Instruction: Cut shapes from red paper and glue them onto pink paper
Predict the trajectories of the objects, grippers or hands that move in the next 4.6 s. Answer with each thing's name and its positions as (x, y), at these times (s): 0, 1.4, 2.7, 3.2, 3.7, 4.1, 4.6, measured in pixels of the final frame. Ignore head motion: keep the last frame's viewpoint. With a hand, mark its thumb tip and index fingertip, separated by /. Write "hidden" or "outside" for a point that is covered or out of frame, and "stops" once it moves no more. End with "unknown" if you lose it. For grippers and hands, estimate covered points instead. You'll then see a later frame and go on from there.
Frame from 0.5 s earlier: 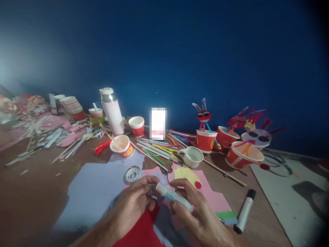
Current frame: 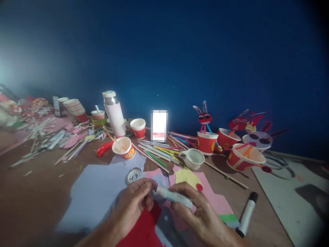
white glue stick: (174, 196) (174, 194) (159, 197) (160, 197) (160, 196) (159, 199) (160, 196)
left hand: (152, 183)/(155, 187) (153, 186)/(154, 185) (160, 195)/(161, 196) (160, 197)/(161, 196) (161, 196)/(162, 195) (159, 197)/(161, 199) (159, 194)/(161, 195)
right hand: (174, 202)/(168, 194) (177, 202)/(173, 190) (168, 209)/(174, 211) (166, 210)/(171, 211) (167, 207)/(172, 211) (169, 201)/(167, 229) (167, 201)/(169, 221)

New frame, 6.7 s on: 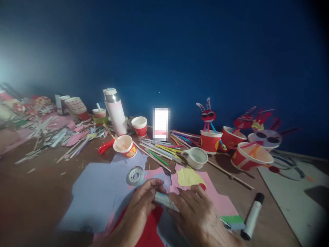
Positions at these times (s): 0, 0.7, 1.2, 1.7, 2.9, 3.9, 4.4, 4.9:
white glue stick: (166, 200) (183, 168) (158, 195) (182, 192) hidden (215, 176) stops
small red paper circle: (184, 194) (184, 194) (184, 194) (184, 194) (184, 194) (173, 201) (166, 205) (169, 214)
left hand: (155, 187)/(162, 185) (154, 179)/(156, 177) (167, 200)/(164, 195) (160, 198)/(165, 202) (162, 196)/(165, 191) (166, 203)/(164, 207) (163, 205)/(161, 211) (167, 211)/(163, 218)
right hand: (173, 204)/(169, 196) (192, 172)/(189, 177) (169, 206)/(169, 214) (197, 207)/(195, 209) (200, 183)/(196, 186) (177, 198)/(179, 205) (174, 198)/(170, 201) (176, 207)/(167, 213)

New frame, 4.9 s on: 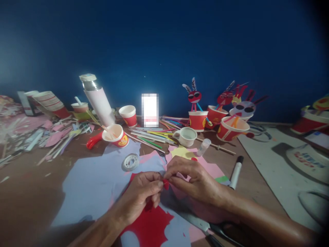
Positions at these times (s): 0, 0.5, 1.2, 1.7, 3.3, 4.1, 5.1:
small red paper circle: (166, 184) (166, 181) (165, 176) (164, 181) (161, 186) (161, 181) (173, 158)
red paper cup with yellow bunny puppet: (116, 136) (116, 136) (116, 136) (116, 136) hidden (126, 133) (145, 158)
left hand: (164, 182)/(161, 189) (163, 178)/(158, 188) (135, 176)/(139, 190) (40, 239)/outside unknown
right hand: (171, 177)/(163, 183) (171, 175)/(171, 177) (168, 175)/(172, 177) (164, 178)/(168, 179) (165, 183)/(164, 186) (162, 181)/(165, 180) (179, 158)/(180, 161)

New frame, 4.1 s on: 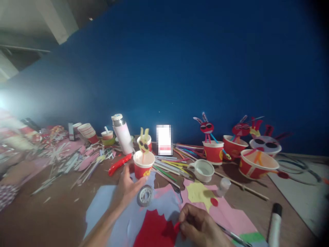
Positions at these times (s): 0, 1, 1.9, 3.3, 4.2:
small red paper circle: (177, 227) (189, 202) (188, 204) (185, 207) (180, 215)
red paper cup with yellow bunny puppet: (144, 165) (162, 198) (165, 202) hidden (137, 168)
left hand: (145, 174)/(138, 164) (170, 210)/(158, 193) (173, 215)/(160, 193) unknown
right hand: (179, 227)/(182, 226) (195, 202)/(196, 207) (194, 203)/(193, 207) (189, 204)/(187, 208) (184, 216)/(184, 214)

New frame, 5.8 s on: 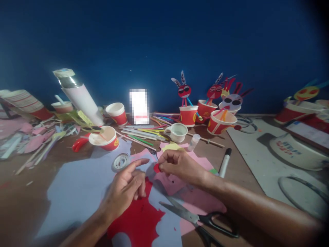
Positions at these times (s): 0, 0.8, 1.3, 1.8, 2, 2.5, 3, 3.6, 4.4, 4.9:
small red paper circle: (157, 168) (175, 184) (176, 185) (175, 185) (175, 185) (175, 184) hidden hidden (174, 182) (176, 183)
left hand: (145, 172)/(147, 162) (159, 198)/(168, 197) (167, 202)/(176, 194) (170, 206)/(175, 192) (170, 205)/(176, 192) (169, 202)/(176, 192) (168, 198)/(174, 190) stops
right hand: (161, 168)/(161, 168) (181, 181)/(177, 179) (182, 184)/(177, 181) (183, 185)/(174, 177) (182, 185)/(174, 177) (182, 184)/(174, 176) (182, 178)/(177, 178) (182, 182)/(178, 185) stops

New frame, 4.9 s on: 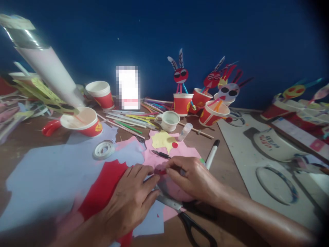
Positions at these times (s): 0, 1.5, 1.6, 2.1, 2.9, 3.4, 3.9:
white marker with black cap: (212, 154) (212, 154) (211, 157) (212, 153) (176, 174) (161, 192) (155, 201)
left hand: (155, 186)/(161, 181) (152, 186)/(162, 179) (152, 186)/(162, 180) (153, 186)/(162, 180) (154, 192)/(152, 176) (154, 195)/(149, 199) (156, 210)/(152, 204)
right hand: (170, 170)/(165, 173) (219, 140)/(215, 141) (224, 145)/(218, 145) (217, 152)/(209, 151) (186, 175)/(178, 174) (172, 194)/(169, 193) (170, 201)/(169, 204)

